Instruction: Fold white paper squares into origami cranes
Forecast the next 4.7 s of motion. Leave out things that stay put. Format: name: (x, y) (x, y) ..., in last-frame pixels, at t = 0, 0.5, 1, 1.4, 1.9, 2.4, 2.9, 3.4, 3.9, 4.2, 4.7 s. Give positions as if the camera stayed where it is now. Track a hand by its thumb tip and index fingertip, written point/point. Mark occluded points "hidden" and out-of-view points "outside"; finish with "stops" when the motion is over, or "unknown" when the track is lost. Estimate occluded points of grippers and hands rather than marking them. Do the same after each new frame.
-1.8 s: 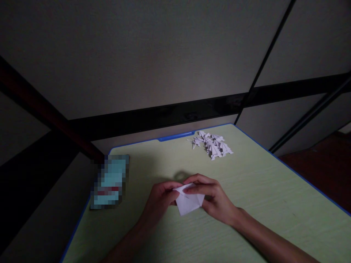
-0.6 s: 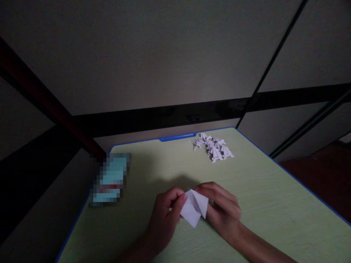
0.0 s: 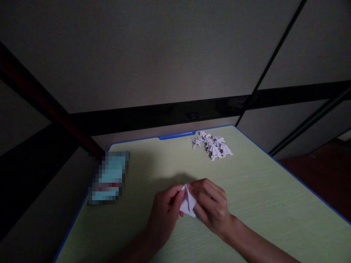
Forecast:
folded white origami paper: (188, 201) (183, 201) (180, 194) (183, 195) (183, 191) (181, 193) (180, 197) (176, 188) (182, 196) (184, 200) (186, 205)
left hand: (185, 192)/(190, 196) (179, 187)/(182, 197) (175, 184)/(179, 190) (181, 193)/(186, 195) (181, 191)/(186, 187) (182, 185)/(184, 183) (179, 183)/(179, 192) (173, 179)/(173, 191) (181, 187)/(181, 198) (183, 191)/(183, 200) (187, 199)/(182, 206)
right hand: (192, 200)/(187, 196) (189, 202)/(181, 192) (182, 209)/(180, 199) (182, 208)/(177, 202) (187, 197)/(179, 196) (187, 186)/(188, 193) (187, 189)/(189, 198) (187, 193)/(187, 195) (189, 192)/(188, 193) (187, 189)/(188, 191) (182, 192)/(188, 196)

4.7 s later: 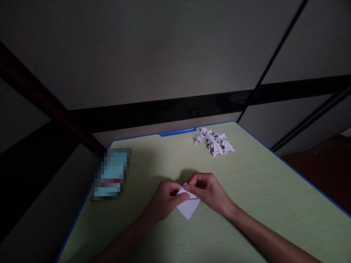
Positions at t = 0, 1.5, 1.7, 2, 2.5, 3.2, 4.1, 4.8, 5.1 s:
folded white origami paper: (188, 201) (184, 188) (191, 188) (189, 184) (195, 184) (189, 194) (190, 196) (186, 187) (183, 183)
left hand: (188, 195)/(184, 202) (184, 183)/(183, 189) (190, 190)/(187, 196) (189, 189)/(187, 195) (185, 190)/(190, 183) (182, 182)/(182, 187) (186, 189)/(181, 198) (184, 180)/(182, 189) (182, 178)/(183, 184)
right hand: (184, 188)/(189, 192) (184, 192)/(192, 176) (191, 178)/(198, 168) (188, 181)/(196, 172) (192, 177)/(194, 174) (186, 189)/(185, 184) (184, 193)/(190, 184) (186, 184)/(194, 178) (189, 181)/(189, 178)

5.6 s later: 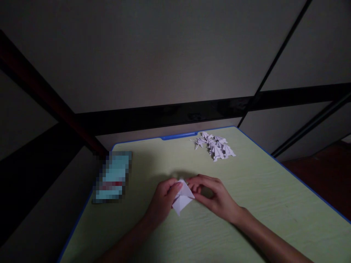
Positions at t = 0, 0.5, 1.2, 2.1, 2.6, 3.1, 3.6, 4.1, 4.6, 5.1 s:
folded white origami paper: (183, 197) (188, 204) (189, 205) (183, 188) (192, 186) (198, 200) (198, 203) (189, 201) (189, 203) (191, 203)
left hand: (183, 184)/(180, 194) (187, 191)/(182, 204) (190, 197)/(188, 204) (183, 184)/(183, 190) (189, 191)/(188, 195) (187, 196)/(193, 193) (189, 200)/(194, 202) (185, 189)/(184, 194) (187, 192)/(180, 182) (187, 191)/(182, 180)
right hand: (191, 196)/(184, 189) (188, 192)/(191, 196) (186, 192)/(191, 194) (185, 190)/(194, 187) (193, 179)/(194, 184) (192, 181)/(185, 183) (190, 187)/(186, 180) (187, 192)/(191, 189) (185, 198)/(191, 189) (187, 201)/(193, 186)

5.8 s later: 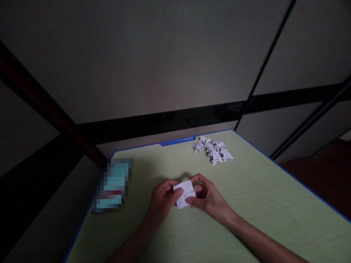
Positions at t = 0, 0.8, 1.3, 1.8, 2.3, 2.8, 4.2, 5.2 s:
folded white origami paper: (184, 194) (182, 196) (183, 198) (184, 200) (185, 202) (186, 202) (181, 199) (192, 192)
left hand: (183, 190)/(180, 188) (186, 193)/(187, 196) (186, 195)/(187, 198) (186, 197)/(186, 202) (189, 201)/(187, 207) (188, 200)/(188, 205) (186, 193)/(185, 201) (196, 208)/(190, 194)
right hand: (185, 201)/(190, 185) (189, 195)/(187, 188) (191, 199)/(189, 192) (194, 196)/(189, 194) (193, 200)/(188, 201) (188, 193)/(189, 195) (184, 194)/(192, 201) (188, 188)/(187, 193)

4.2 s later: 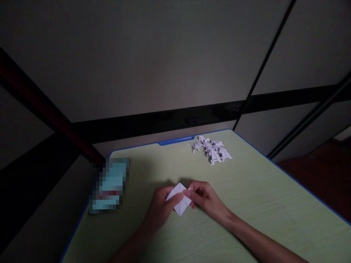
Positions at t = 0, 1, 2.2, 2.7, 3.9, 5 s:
folded white origami paper: (180, 199) (191, 192) (189, 201) (189, 201) (181, 195) (183, 203)
left hand: (185, 193)/(184, 201) (195, 208)/(189, 194) (181, 191)/(181, 197) (180, 192)/(181, 199) (185, 192)/(184, 196) (185, 199)/(185, 204)
right hand: (183, 195)/(191, 201) (188, 188)/(186, 193) (184, 206)/(185, 205) (183, 200)/(183, 205) (185, 197)/(188, 196) (188, 199)/(186, 201)

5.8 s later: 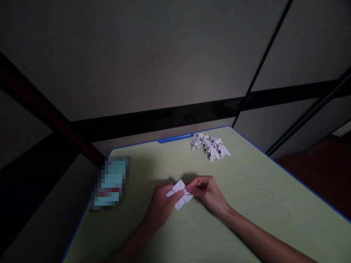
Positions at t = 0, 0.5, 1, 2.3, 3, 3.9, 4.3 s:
folded white origami paper: (180, 194) (178, 196) (178, 195) (191, 196) (190, 194) (187, 194) (189, 196)
left hand: (184, 191)/(183, 198) (184, 192)/(182, 198) (184, 190)/(181, 197) (188, 197)/(185, 201) (184, 194)/(189, 193) (182, 190)/(178, 192) (183, 190)/(177, 184)
right hand: (185, 191)/(187, 192) (182, 189)/(188, 197) (182, 193)/(187, 195) (185, 189)/(183, 187) (186, 192)/(190, 182) (182, 196)/(188, 187) (184, 196)/(190, 186)

